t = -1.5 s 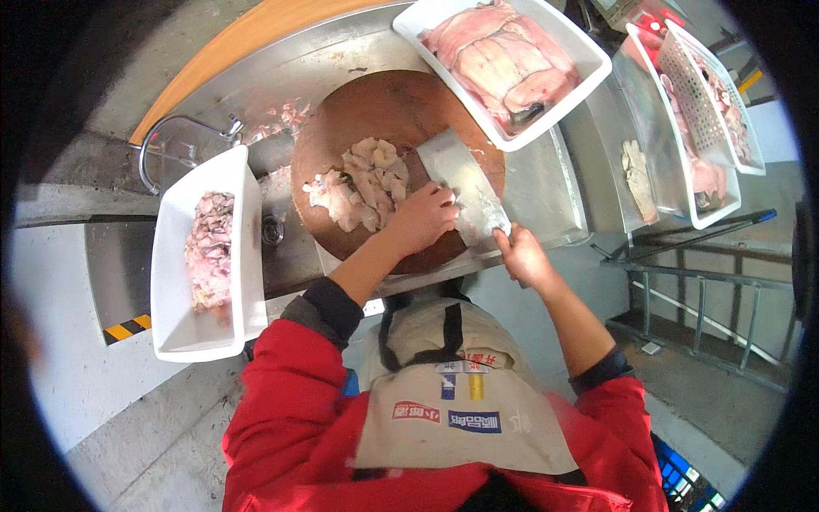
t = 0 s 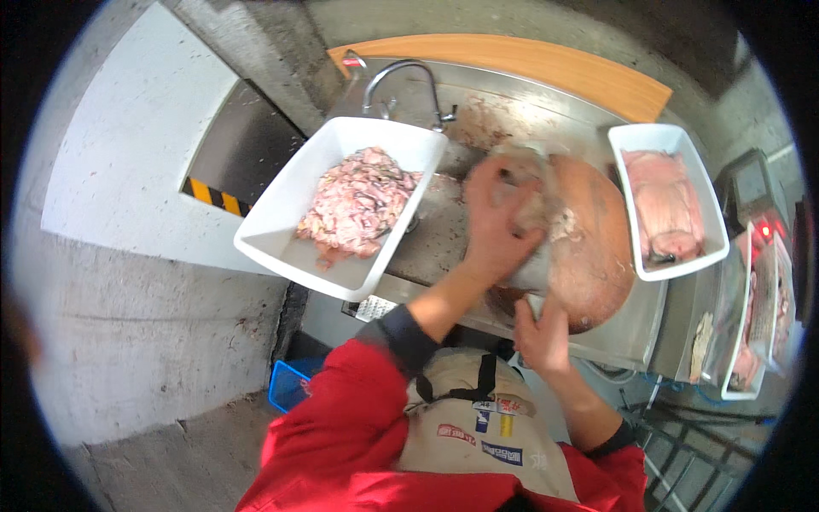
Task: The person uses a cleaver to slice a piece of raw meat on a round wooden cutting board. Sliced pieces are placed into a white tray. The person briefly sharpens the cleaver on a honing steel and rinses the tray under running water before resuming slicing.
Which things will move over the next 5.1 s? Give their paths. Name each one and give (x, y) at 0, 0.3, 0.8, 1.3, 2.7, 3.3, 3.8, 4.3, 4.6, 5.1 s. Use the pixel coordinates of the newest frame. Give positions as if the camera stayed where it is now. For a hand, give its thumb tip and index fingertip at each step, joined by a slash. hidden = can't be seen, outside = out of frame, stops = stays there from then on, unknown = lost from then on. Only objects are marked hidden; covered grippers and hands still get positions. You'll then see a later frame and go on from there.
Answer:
steel cleaver: (532, 262) (450, 240) (575, 251) (488, 231) (516, 233) (524, 200) (551, 196) (601, 259) (572, 203) (600, 307)
large pile of fish slices: (525, 189) (352, 198) (362, 189) stops
small clump of fish slices: (563, 225) (563, 225) (563, 225) (382, 184) hidden hidden hidden hidden hidden hidden
left hand: (528, 223)/(528, 187) (356, 196)/(333, 178) (528, 235)/(526, 201) (376, 202)/(378, 175) (422, 186)/(434, 176) (403, 186)/(410, 177) (413, 201)/(423, 193) (394, 205)/(398, 204) (502, 176)/(518, 170) (633, 188)/(635, 177)
right hand: (517, 304)/(520, 303) (474, 302)/(477, 311) (563, 300)/(562, 302) (513, 315)/(510, 303) (552, 307)/(534, 274) (562, 271)/(542, 235) (576, 262)/(561, 230) (610, 322)/(599, 287) (582, 274)/(584, 246) (593, 370)/(593, 363)

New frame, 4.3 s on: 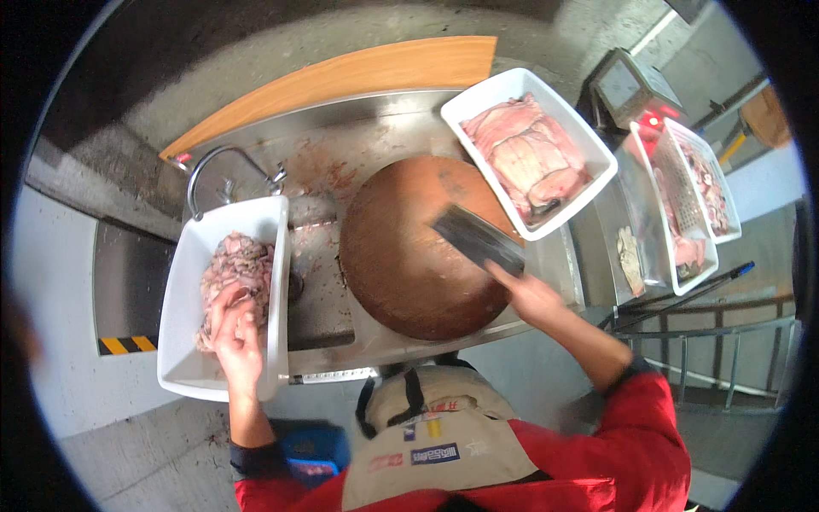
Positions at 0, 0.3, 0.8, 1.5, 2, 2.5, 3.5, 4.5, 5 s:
steel cleaver: (480, 242) (420, 209) (502, 284) (497, 286) (499, 287) (505, 281) (513, 300) (427, 293) (423, 308)
long pink fish fillet: (500, 123) (500, 123) (511, 118) (502, 120) (501, 123) (534, 140) (460, 270) stops
left hand: (248, 309)/(253, 303) (316, 244)/(329, 230) (489, 153)/(488, 141) (488, 140)/(476, 121) (484, 125)/(479, 127) (537, 118)/(540, 118) (409, 282)/(402, 277) (400, 286)/(402, 281) (395, 302)/(392, 297)
right hand: (517, 296)/(490, 269) (461, 272)/(452, 243) (524, 344)/(522, 337) (521, 343)/(518, 330) (520, 344)/(517, 333) (522, 334)/(523, 337) (514, 345)/(513, 353) (451, 342)/(452, 354) (439, 350)/(445, 347)

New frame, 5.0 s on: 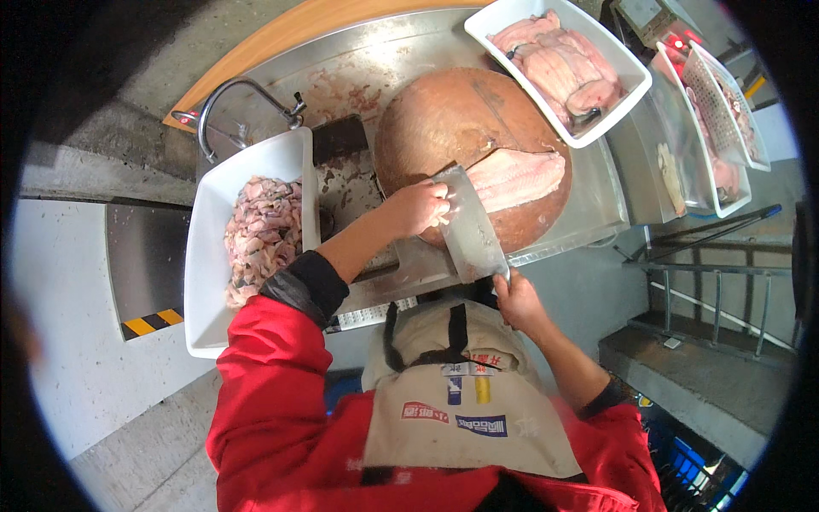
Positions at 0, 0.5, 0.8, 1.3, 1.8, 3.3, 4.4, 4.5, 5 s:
steel cleaver: (470, 225) (482, 235) (481, 211) (469, 203) (480, 257) (486, 230) (496, 213) (491, 208) (495, 198)
thin fish slice: (444, 209) (416, 160) (414, 141) (428, 154) stops
left hand: (440, 220)/(436, 216) (415, 181)/(419, 175) (418, 171)/(427, 162) (446, 214)/(445, 211) (418, 190)/(422, 181) (428, 214)/(434, 207) unknown
right hand: (492, 270)/(496, 267) (512, 283)/(511, 292) (505, 259)/(505, 271) (492, 260)/(498, 258) (510, 311)/(512, 321) (514, 290)/(519, 293) (535, 265)/(538, 274) (534, 263)/(538, 271) (535, 256)/(537, 267)

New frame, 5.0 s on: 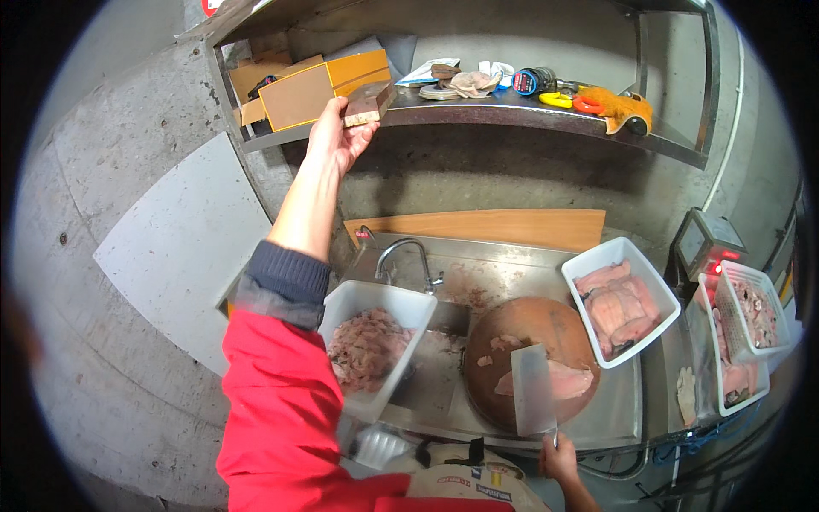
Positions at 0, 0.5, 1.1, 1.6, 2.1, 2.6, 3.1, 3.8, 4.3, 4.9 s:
steel cleaver: (534, 390) (555, 334) (480, 301) (486, 384) (511, 369) (507, 400) (514, 371) (585, 291) (596, 296) (517, 342)
rectangular sharpening stone: (369, 104) (372, 110) (451, 339) (472, 310) (500, 339) (498, 324) (511, 336) (516, 359) (520, 366) (520, 353)
left hand: (338, 98)/(362, 109) (346, 118)/(372, 102) (418, 326)/(457, 327) (441, 330)/(466, 333) (465, 352)/(489, 358) (469, 335)/(492, 341) (474, 347)/(498, 353) (479, 351)/(502, 363) (488, 363)/(508, 373) (490, 353)/(508, 358)
right hand: (546, 438)/(545, 448) (560, 391)/(558, 400) (525, 363)/(524, 363) (518, 428)/(513, 423) (545, 404)/(544, 414) (530, 444)/(527, 442) (546, 406)/(541, 416) (571, 353)/(564, 366) (593, 352)/(586, 367) (561, 400)/(558, 370)

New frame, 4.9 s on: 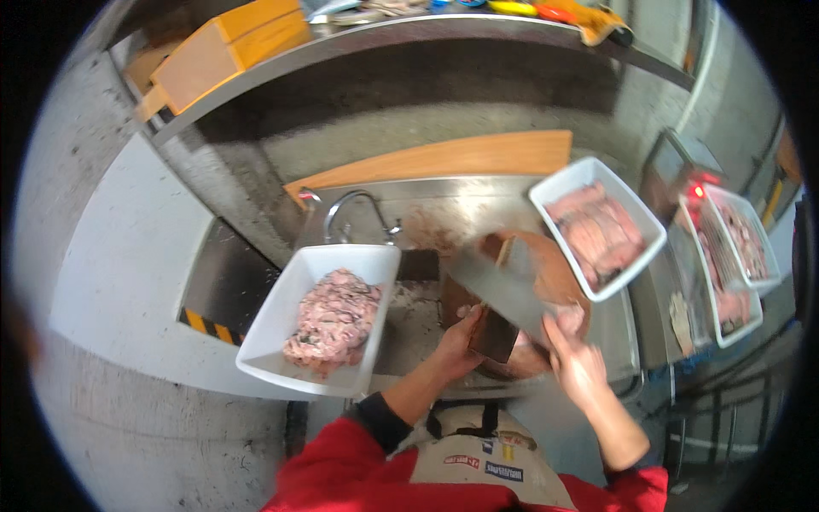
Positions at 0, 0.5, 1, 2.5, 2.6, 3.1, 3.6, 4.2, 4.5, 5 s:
steel cleaver: (499, 292) (557, 316) (540, 306) (421, 240) (420, 246) (322, 275) (339, 256) (421, 236) (428, 230) (534, 323)
rectangular sharpening stone: (504, 301) (273, 89) (252, 67) hidden hidden hidden hidden hidden hidden hidden
left hand: (470, 307)/(491, 308) (238, 126)/(293, 89) (229, 64)/(277, 50) (272, 366)/(284, 360) (264, 372)/(277, 367) (268, 371)/(281, 360) (265, 373)/(279, 362) (285, 351)/(302, 340) (361, 340)/(375, 328) (466, 353)/(473, 343)
right hand: (558, 350)/(551, 318) (567, 377)/(567, 386) (552, 367)/(554, 379) (458, 241)/(445, 233) (469, 245)/(449, 236) (369, 270)/(364, 266) (369, 266)/(373, 276) (460, 234)/(462, 235) (477, 250)/(470, 240) (555, 365)/(551, 376)

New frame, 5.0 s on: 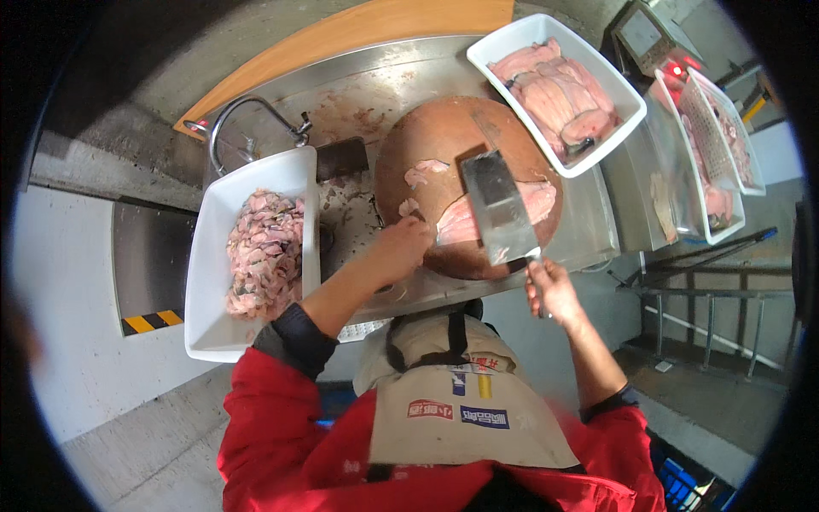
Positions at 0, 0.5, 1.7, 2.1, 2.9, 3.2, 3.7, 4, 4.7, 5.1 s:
steel cleaver: (498, 209) (483, 226) (487, 266) (492, 247) (473, 229) (486, 292) (497, 245) (478, 204) (501, 225) (496, 229)
long pink fish fillet: (505, 209) (513, 204) (507, 205) (517, 203) (512, 204) (503, 206) (520, 203) (517, 204) (522, 205) (524, 202)
left hand: (421, 257)/(426, 244) (452, 226)/(458, 219) (418, 201)/(424, 192) (448, 220)/(457, 214) (449, 238)/(448, 234) (428, 211)/(434, 206) (461, 224)/(465, 220) (457, 230)/(457, 226) (438, 210)/(437, 203) (463, 221)/(470, 214)
right hand: (531, 259)/(528, 271) (507, 288)/(506, 295) (509, 324)/(509, 334) (509, 304)/(511, 312) (490, 292)/(500, 294) (510, 348)/(516, 352) (510, 304)/(513, 310) (495, 262)/(500, 265) (516, 290)/(513, 302) (510, 288)/(514, 297)

